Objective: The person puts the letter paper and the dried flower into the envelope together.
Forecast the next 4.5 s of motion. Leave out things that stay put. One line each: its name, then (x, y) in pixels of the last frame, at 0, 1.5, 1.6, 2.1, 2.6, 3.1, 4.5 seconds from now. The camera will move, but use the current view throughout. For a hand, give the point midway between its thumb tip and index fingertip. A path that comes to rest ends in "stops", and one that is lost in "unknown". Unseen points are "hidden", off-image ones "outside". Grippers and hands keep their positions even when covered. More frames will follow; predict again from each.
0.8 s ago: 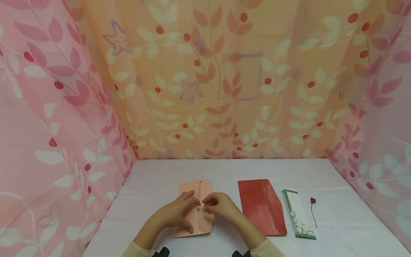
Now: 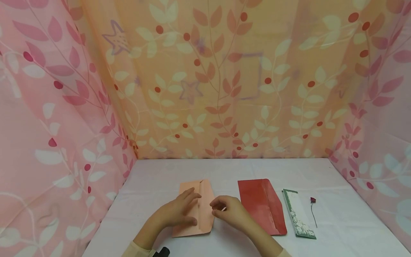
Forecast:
left hand: (198, 210) (240, 210) (244, 211) (258, 209) (264, 207) stops
right hand: (211, 210) (263, 202) (266, 201) (275, 204) (275, 207) (276, 212) (275, 214)

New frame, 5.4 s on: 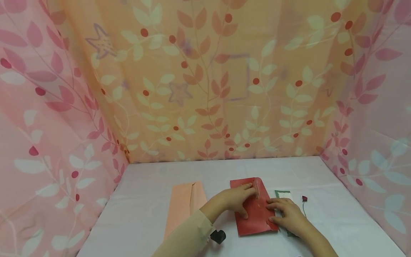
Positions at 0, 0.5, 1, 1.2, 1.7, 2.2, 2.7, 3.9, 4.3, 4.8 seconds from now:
right hand: (267, 214) (267, 214) (275, 207) (283, 203) (292, 207) (293, 212) (294, 214) (296, 216) (297, 212) (296, 211)

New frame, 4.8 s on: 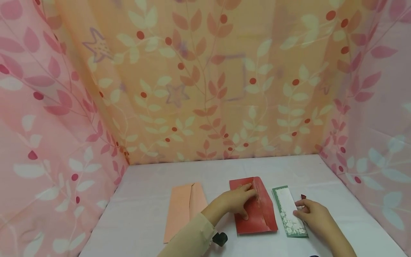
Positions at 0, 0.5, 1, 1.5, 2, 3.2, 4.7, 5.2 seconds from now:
folded green-and-white letter paper: (289, 211) (288, 212) (288, 209) (287, 200) (274, 197) (262, 203) (257, 201) (257, 201)
right hand: (295, 210) (295, 210) (295, 207) (294, 198) (281, 196) (268, 201) (258, 200) (256, 199)

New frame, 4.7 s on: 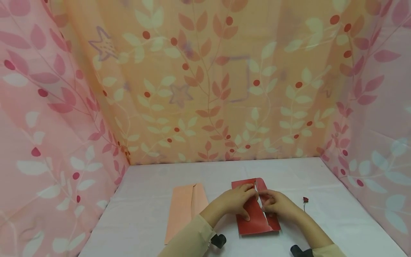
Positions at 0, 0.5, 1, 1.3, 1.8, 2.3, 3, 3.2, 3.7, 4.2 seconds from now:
right hand: (260, 202) (258, 201) (256, 202) (255, 202) (255, 201) (267, 203) (296, 202) (302, 203) (306, 208) (303, 212)

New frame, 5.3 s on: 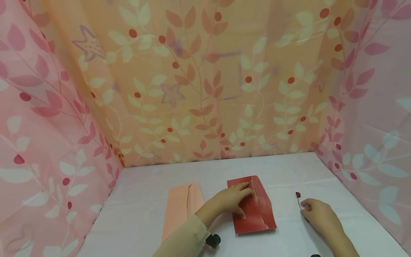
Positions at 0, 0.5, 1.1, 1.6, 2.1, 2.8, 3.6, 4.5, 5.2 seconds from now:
dried red flower: (299, 202) (298, 201) (299, 196) (296, 193) (290, 191) (275, 193) (267, 196) (254, 197) hidden
right hand: (303, 210) (304, 210) (302, 205) (298, 202) (291, 200) (277, 202) (266, 203) (255, 206) (253, 207)

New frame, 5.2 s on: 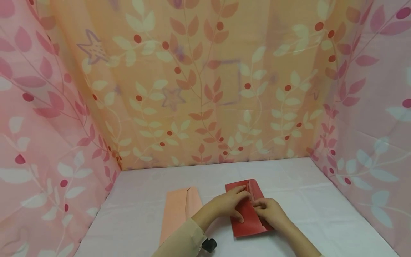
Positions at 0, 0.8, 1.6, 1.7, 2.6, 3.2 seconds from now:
right hand: (251, 210) (249, 213) (251, 217) (252, 217) (259, 216) (266, 218)

